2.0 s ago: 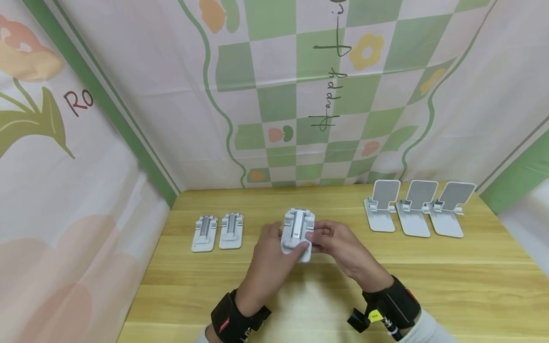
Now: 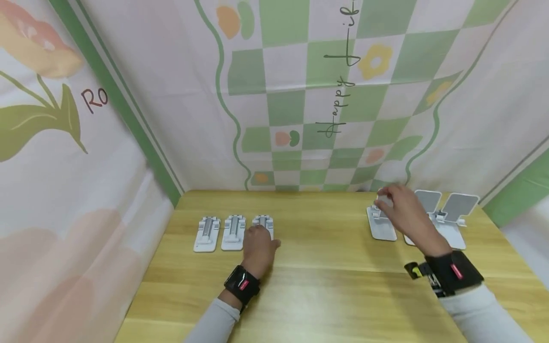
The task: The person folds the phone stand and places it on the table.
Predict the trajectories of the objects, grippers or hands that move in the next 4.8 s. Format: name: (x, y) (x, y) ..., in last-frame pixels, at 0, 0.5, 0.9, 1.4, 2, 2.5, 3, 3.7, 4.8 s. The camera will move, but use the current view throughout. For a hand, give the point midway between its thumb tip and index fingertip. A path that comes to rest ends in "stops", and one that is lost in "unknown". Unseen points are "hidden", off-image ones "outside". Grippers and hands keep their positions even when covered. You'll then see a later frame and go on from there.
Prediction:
white folding phone stand: (381, 219) (384, 217) (384, 217) (354, 230) (330, 259) (319, 252) (320, 249) (323, 250) (304, 235)
left hand: (278, 239) (283, 241) (290, 242) (307, 240) (329, 252) (321, 250) (319, 247) (323, 249) (306, 235)
right hand: (386, 199) (392, 192) (392, 195) (364, 203) (336, 229) (329, 223) (327, 234) (330, 227) (319, 241)

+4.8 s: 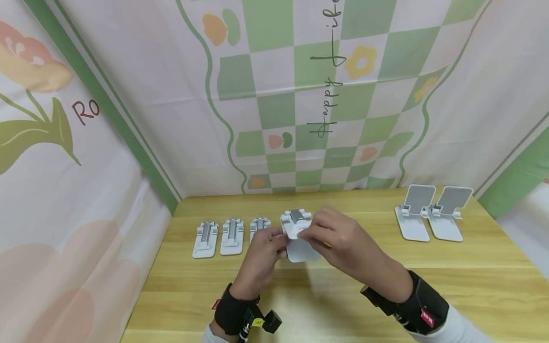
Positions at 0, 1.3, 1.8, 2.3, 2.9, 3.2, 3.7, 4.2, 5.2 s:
white folding phone stand: (298, 234) (299, 237) (301, 239) (302, 242) (297, 234) (290, 238) (198, 264) (191, 277) (192, 278)
white folding phone stand: (414, 212) (414, 212) (414, 212) (414, 212) (414, 212) (414, 212) (414, 212) (406, 205) (406, 210)
left hand: (302, 235) (298, 235) (298, 235) (300, 238) (309, 250) (295, 253) (206, 281) (197, 293) (201, 293)
right hand: (313, 240) (317, 234) (318, 237) (318, 244) (311, 242) (313, 243) (398, 198) (431, 187) (427, 186)

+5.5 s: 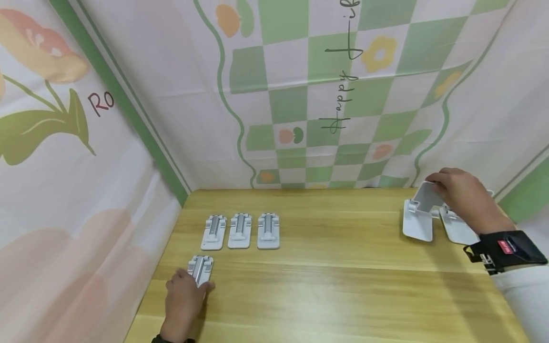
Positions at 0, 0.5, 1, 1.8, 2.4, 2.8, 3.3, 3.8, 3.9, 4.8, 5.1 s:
white folding phone stand: (421, 212) (377, 217) (339, 243) (324, 244) (324, 241) (326, 243) (327, 245) (323, 243) (322, 244) (300, 234) (298, 233)
left hand: (204, 279) (258, 237) (322, 244) (322, 250) (321, 248) (322, 249) (323, 250) (319, 246) (318, 246) (301, 234) (299, 231)
right hand: (441, 185) (393, 187) (349, 205) (330, 210) (327, 226) (327, 224) (329, 216) (331, 213) (330, 214) (309, 248) (312, 242)

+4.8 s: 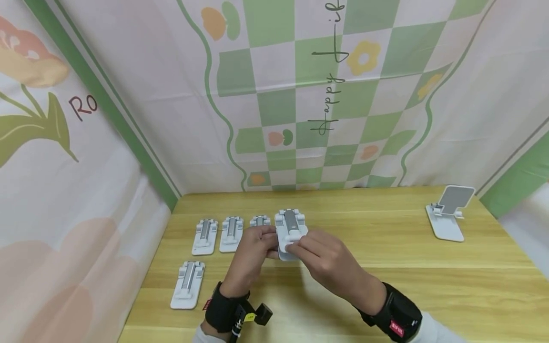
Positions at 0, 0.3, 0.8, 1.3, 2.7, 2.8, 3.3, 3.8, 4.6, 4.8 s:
white folding phone stand: (292, 233) (289, 232) (292, 235) (294, 236) (290, 237) (288, 238) (268, 250) (224, 273) stops
left hand: (292, 235) (290, 232) (291, 234) (291, 233) (298, 241) (296, 242) (269, 259) (228, 282) (233, 282) (234, 282)
right hand: (301, 248) (303, 241) (312, 233) (311, 237) (304, 248) (302, 250) (317, 238) (438, 181) (470, 189) (468, 189)

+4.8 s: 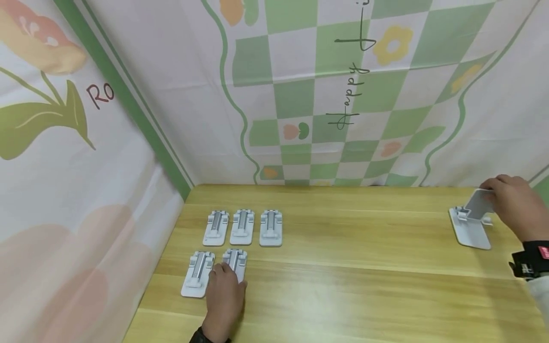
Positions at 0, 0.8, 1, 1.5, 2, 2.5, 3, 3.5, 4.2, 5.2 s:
white folding phone stand: (234, 266) (231, 277) stops
white folding phone stand: (473, 219) (411, 213) (385, 229) (335, 253) (325, 254) (321, 250) (324, 250) (328, 254) (319, 252) (303, 239)
left hand: (243, 276) (277, 241) (304, 240) (326, 253) (321, 257) (320, 256) (321, 255) (325, 256) (317, 249) (301, 238)
right hand: (501, 194) (435, 183) (396, 192) (345, 218) (331, 220) (327, 233) (329, 232) (332, 229) (332, 231) (326, 229)

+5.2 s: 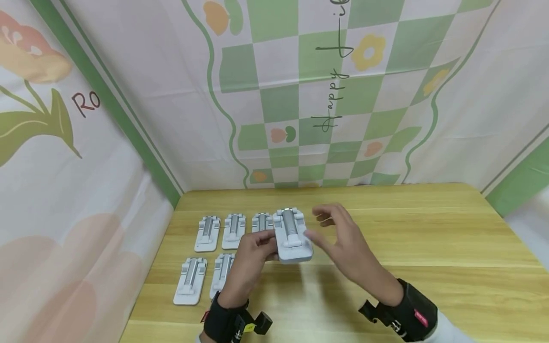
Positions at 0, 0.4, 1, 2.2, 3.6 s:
white folding phone stand: (293, 234) (297, 239) (298, 240) (297, 243) (262, 268)
left hand: (292, 236) (295, 238) (292, 237) (295, 241) (270, 280)
right hand: (314, 225) (314, 233) (315, 234) (313, 245) (331, 255)

